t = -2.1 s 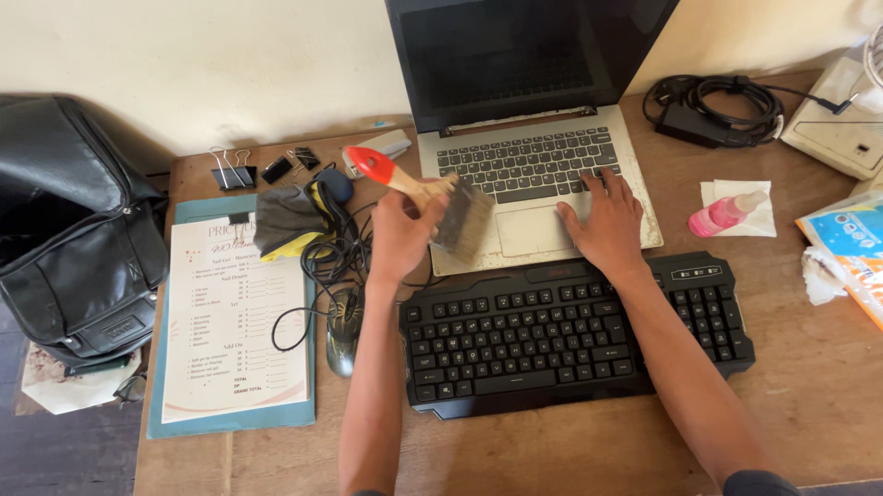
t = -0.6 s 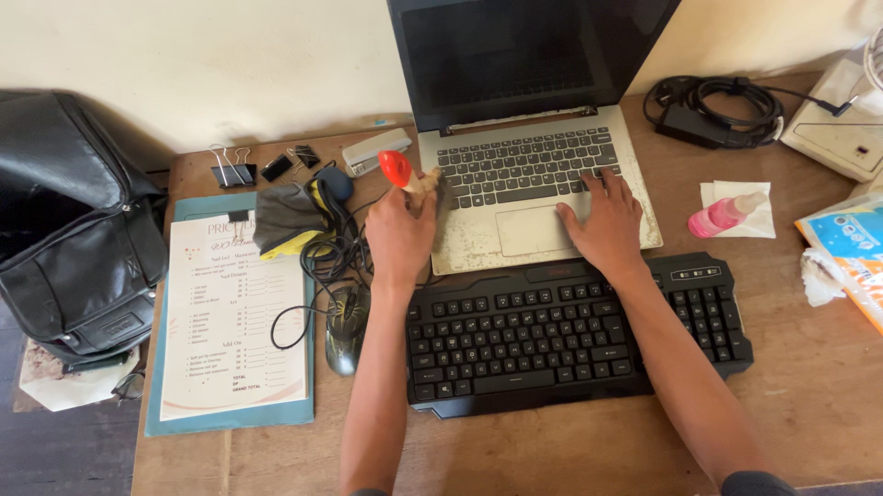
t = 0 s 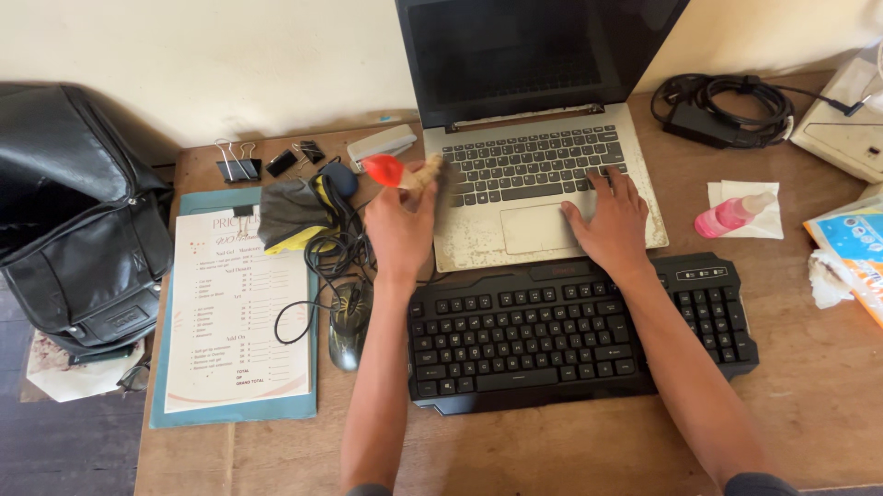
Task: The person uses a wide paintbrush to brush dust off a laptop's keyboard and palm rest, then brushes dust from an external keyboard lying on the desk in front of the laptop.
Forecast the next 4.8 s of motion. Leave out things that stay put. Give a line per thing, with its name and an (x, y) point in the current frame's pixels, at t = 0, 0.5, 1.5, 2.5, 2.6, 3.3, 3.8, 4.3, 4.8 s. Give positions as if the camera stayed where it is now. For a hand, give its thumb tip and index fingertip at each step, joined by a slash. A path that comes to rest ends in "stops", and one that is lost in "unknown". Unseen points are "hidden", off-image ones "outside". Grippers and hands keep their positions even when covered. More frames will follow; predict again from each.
wide paintbrush with red-tipped wooden handle: (421, 179) (423, 180) (581, 277) (594, 274) (620, 279) (591, 265) (595, 257) (589, 257) (555, 248)
left hand: (435, 187)/(422, 173) (438, 189)/(428, 172) (561, 286)/(582, 267) (588, 281)/(600, 265) (614, 291)/(625, 269) (587, 281)/(565, 277) (600, 273)/(573, 270) (594, 274)/(568, 268) (563, 266)/(537, 263)
right hand: (564, 207)/(592, 173) (563, 207)/(591, 172) (600, 215)/(610, 190) (642, 234)/(642, 227) (641, 235)/(642, 229) (642, 236)/(643, 229) (643, 237)/(644, 229) (643, 238)/(645, 227) (604, 250)/(602, 242)

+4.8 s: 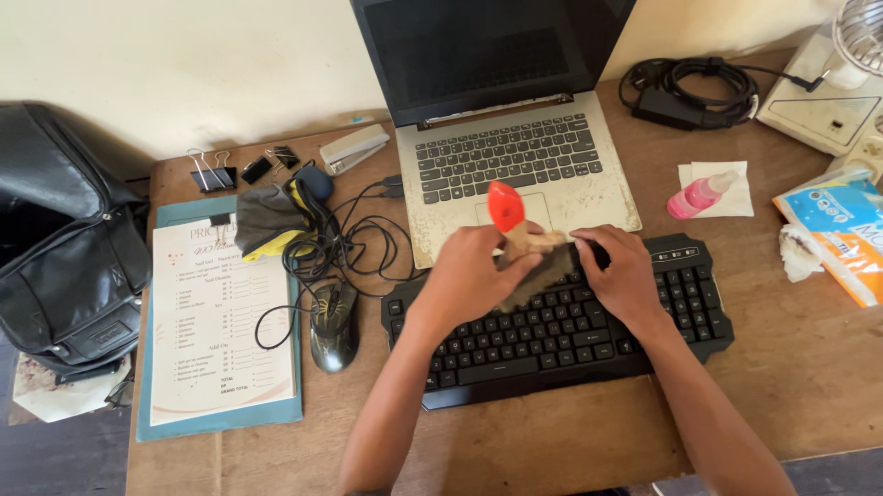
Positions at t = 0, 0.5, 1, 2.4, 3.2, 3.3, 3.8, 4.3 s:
wide paintbrush with red-tipped wooden handle: (526, 242) (528, 232) (552, 253) (542, 252) (540, 258) (554, 262) (538, 246) (521, 235)
left hand: (534, 261)/(509, 259) (531, 249)/(528, 229) (539, 269)/(539, 251) (528, 269)/(532, 250) (526, 275)/(533, 254) (546, 279)/(553, 256) (542, 265)/(529, 251) (530, 249)/(520, 235)

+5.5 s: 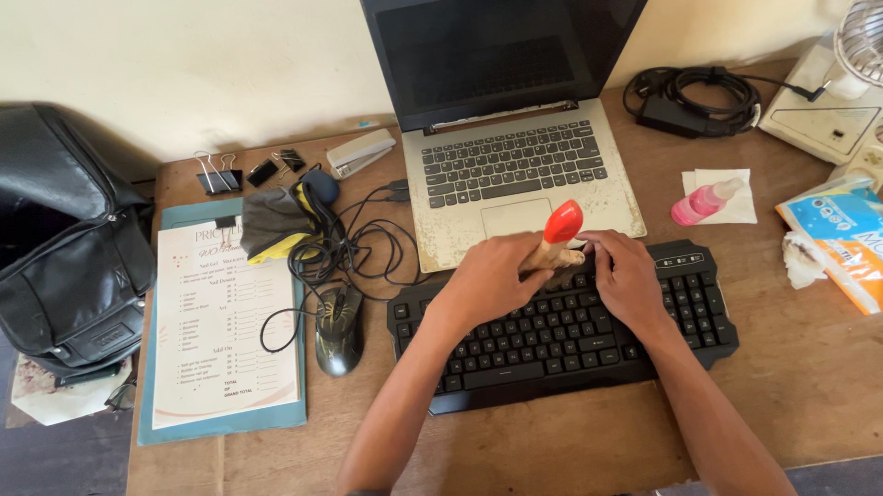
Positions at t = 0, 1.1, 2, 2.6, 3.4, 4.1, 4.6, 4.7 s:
wide paintbrush with red-tipped wooden handle: (555, 251) (557, 256) (542, 244) (552, 248) (522, 242) (532, 241) (522, 233) (531, 236)
left hand: (550, 274)/(542, 256) (554, 275)/(545, 257) (543, 267)/(529, 250) (551, 268)/(536, 256) (522, 266)/(513, 248) (533, 265)/(523, 246) (528, 257)/(514, 247) (539, 260)/(519, 252)

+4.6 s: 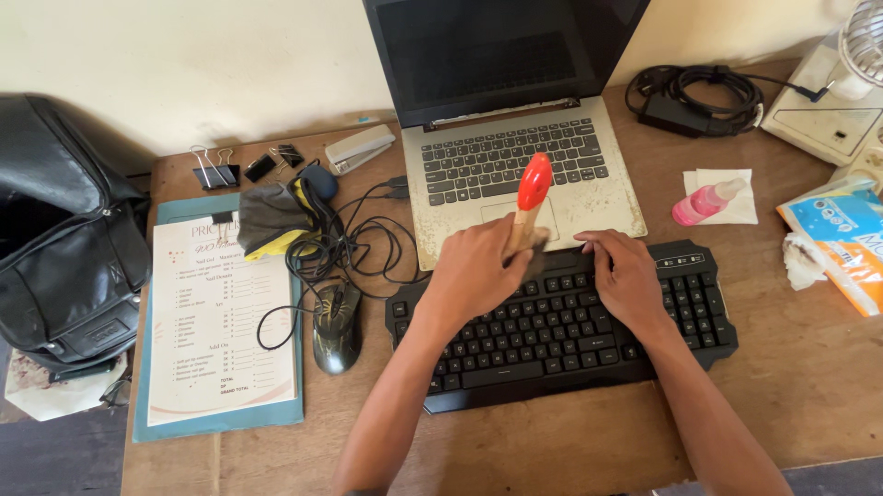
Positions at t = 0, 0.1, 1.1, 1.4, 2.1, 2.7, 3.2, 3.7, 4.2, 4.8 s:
wide paintbrush with red-tipped wooden handle: (524, 231) (533, 234) (484, 244) (470, 246) (496, 254) (490, 253) (451, 247) (453, 243) (484, 249) (457, 243)
left hand: (530, 255)/(516, 245) (540, 258)/(521, 250) (484, 265)/(473, 248) (467, 268)/(452, 264) (491, 272)/(468, 268) (487, 272)/(466, 268) (450, 269)/(446, 256) (453, 264)/(446, 257) (489, 270)/(465, 265) (460, 264)/(442, 263)
right hand: (599, 248)/(581, 235) (599, 246)/(581, 234) (543, 247)/(538, 239) stops

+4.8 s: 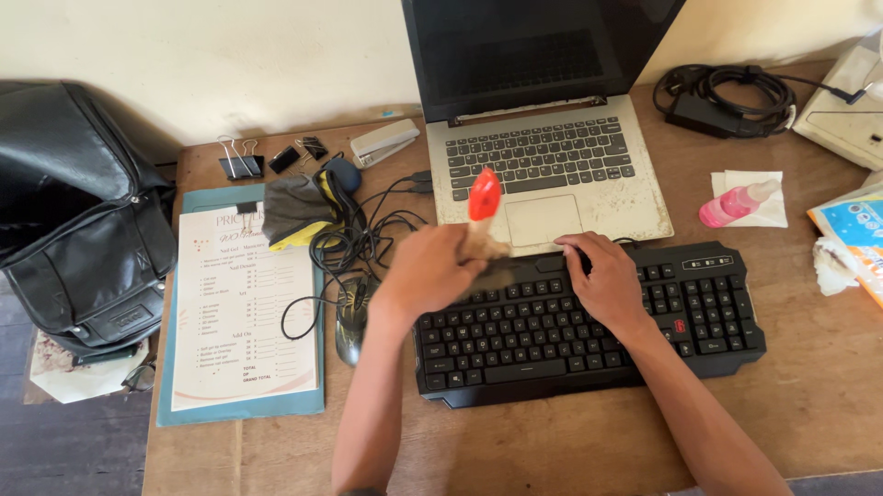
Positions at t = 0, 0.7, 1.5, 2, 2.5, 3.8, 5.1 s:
wide paintbrush with red-tipped wooden handle: (480, 238) (438, 247) (495, 246) (510, 266) (524, 271) (539, 270) (515, 260)
left hand: (483, 259)/(464, 258) (436, 264)/(423, 260) (492, 269)/(468, 269) (501, 286)/(496, 276) (510, 289)/(513, 276) (530, 286)/(514, 275) (505, 283)/(497, 273)

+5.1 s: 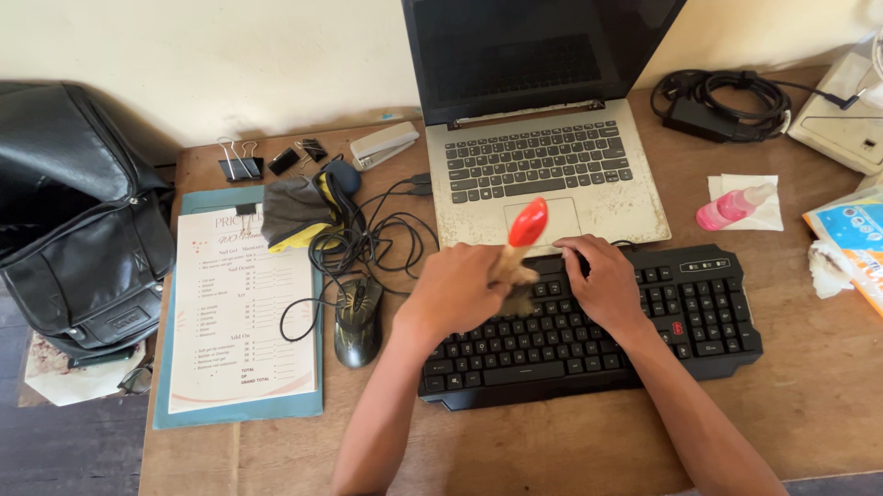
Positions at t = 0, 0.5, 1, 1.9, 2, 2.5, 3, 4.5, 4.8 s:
wide paintbrush with red-tipped wooden handle: (513, 262) (516, 258) (529, 280) (542, 260) (537, 257) (517, 250) (509, 271) (531, 269) (527, 265)
left hand: (503, 285)/(496, 275) (512, 282)/(503, 278) (530, 304)/(514, 287) (543, 283)/(511, 278) (541, 280)/(512, 276) (524, 268)/(502, 265) (514, 292)/(503, 273) (532, 294)/(510, 287) (531, 288)/(509, 278)

